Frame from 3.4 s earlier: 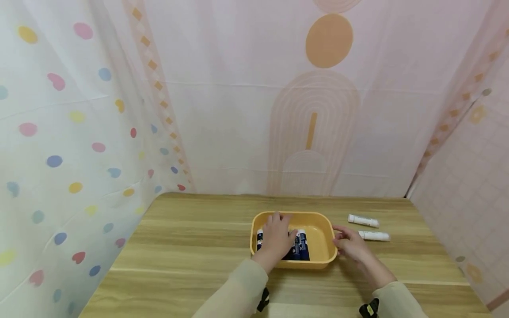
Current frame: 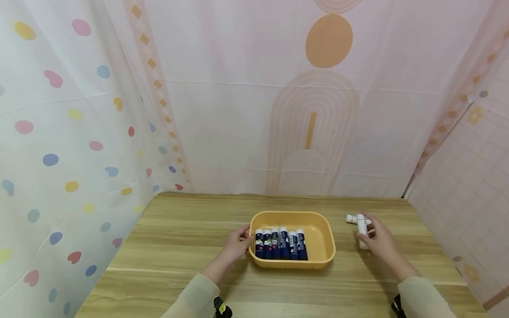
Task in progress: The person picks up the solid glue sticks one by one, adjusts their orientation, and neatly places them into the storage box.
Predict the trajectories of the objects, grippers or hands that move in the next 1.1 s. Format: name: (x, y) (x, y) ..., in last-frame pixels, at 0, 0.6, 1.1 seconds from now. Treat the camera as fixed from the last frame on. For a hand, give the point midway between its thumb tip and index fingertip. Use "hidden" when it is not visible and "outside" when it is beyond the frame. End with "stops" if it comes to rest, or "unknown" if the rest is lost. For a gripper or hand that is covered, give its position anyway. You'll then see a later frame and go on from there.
white glue stick: (363, 231) (339, 227) (317, 237)
right hand: (345, 221) (325, 218) (301, 229)

